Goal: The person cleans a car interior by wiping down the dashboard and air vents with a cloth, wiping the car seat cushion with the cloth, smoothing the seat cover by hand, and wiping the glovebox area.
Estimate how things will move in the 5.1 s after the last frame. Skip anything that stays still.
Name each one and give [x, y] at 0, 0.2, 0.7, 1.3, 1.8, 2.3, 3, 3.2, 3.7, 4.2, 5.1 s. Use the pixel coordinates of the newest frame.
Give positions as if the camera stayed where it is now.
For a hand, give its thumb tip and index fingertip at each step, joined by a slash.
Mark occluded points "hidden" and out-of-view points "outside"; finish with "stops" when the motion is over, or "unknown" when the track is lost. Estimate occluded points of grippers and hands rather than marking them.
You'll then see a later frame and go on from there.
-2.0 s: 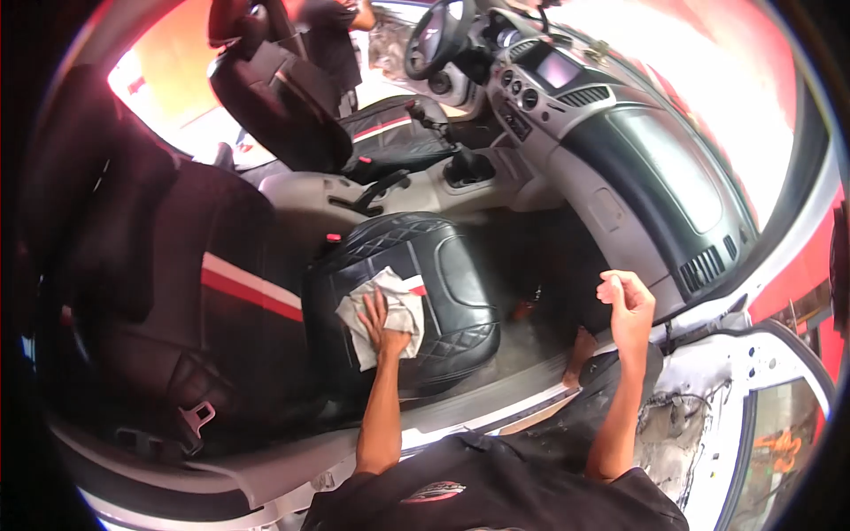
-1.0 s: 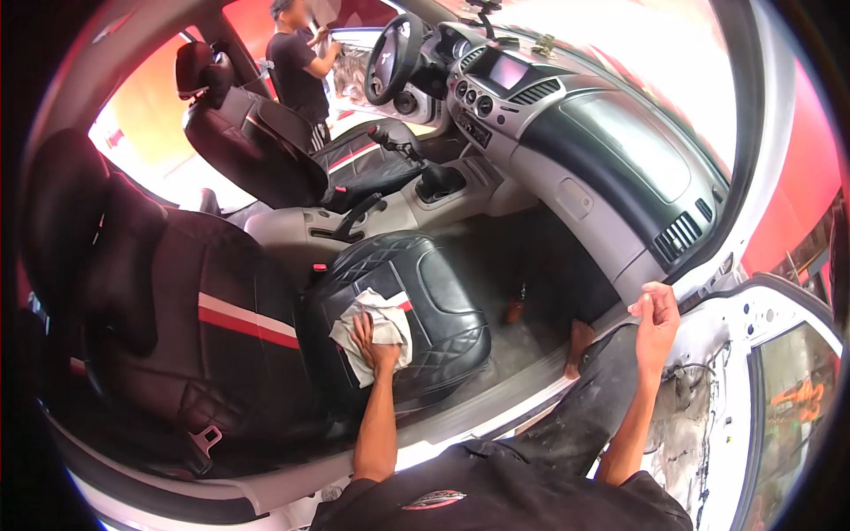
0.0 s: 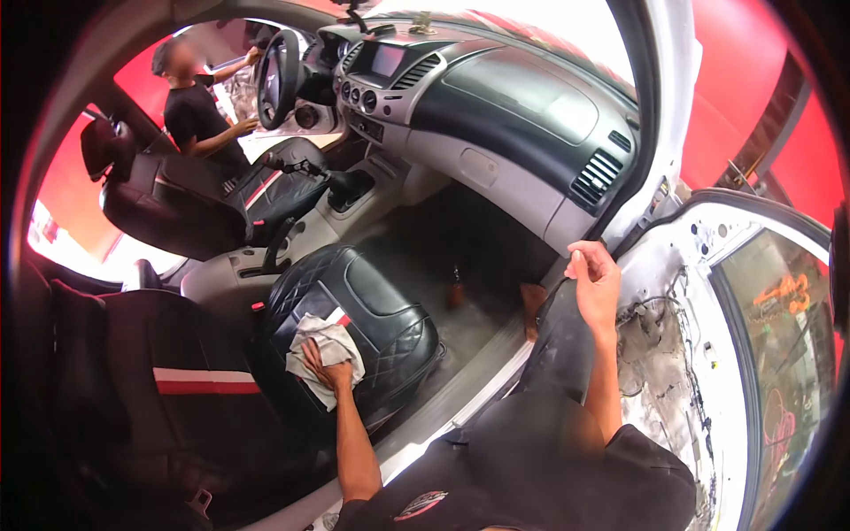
right hand: [574, 251]/[570, 251] [587, 248]/[580, 253] [651, 515]/outside [602, 521]/outside [599, 517]/outside [599, 522]/outside [607, 520]/outside [615, 521]/outside outside/[569, 530] [642, 527]/outside [714, 57]/[723, 37]

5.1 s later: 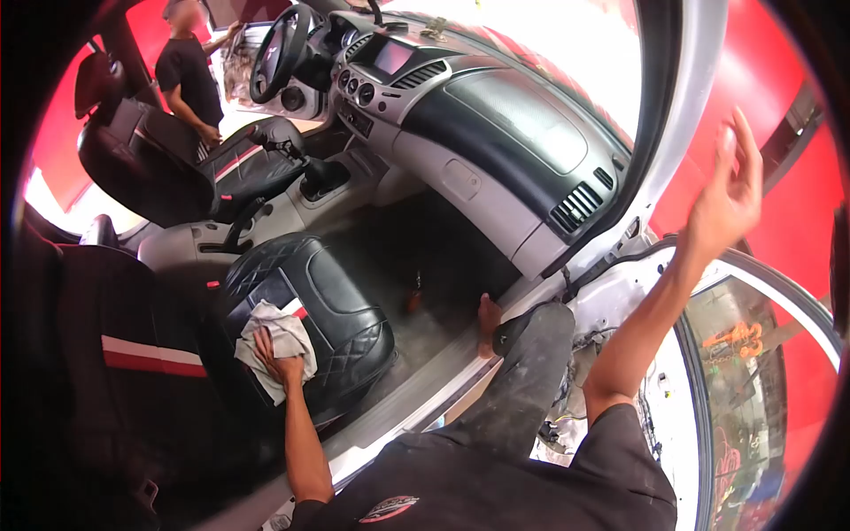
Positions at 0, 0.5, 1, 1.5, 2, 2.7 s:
right hand: [723, 126]/[735, 111] [736, 51]/[711, 29] [717, 125]/[726, 111] [724, 294]/[732, 270] [722, 319]/[727, 296] [714, 273]/[713, 250]

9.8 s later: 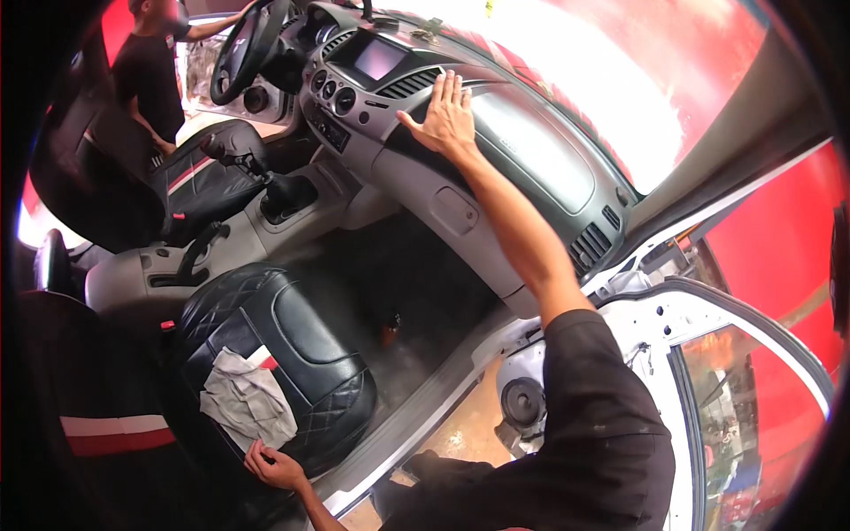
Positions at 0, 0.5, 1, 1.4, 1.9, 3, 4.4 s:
left hand: [261, 449]/[257, 443] [261, 449]/[258, 442] [262, 450]/[259, 444] [251, 444]/[250, 440] [532, 233]/[520, 191] [525, 209]/[490, 175] [471, 302]/[463, 284]
right hand: [401, 114]/[446, 76] [506, 207]/[547, 178] [429, 155]/[462, 119] [550, 209]/[565, 183] [568, 185]/[577, 169] [567, 185]/[576, 170] [561, 181]/[568, 162]

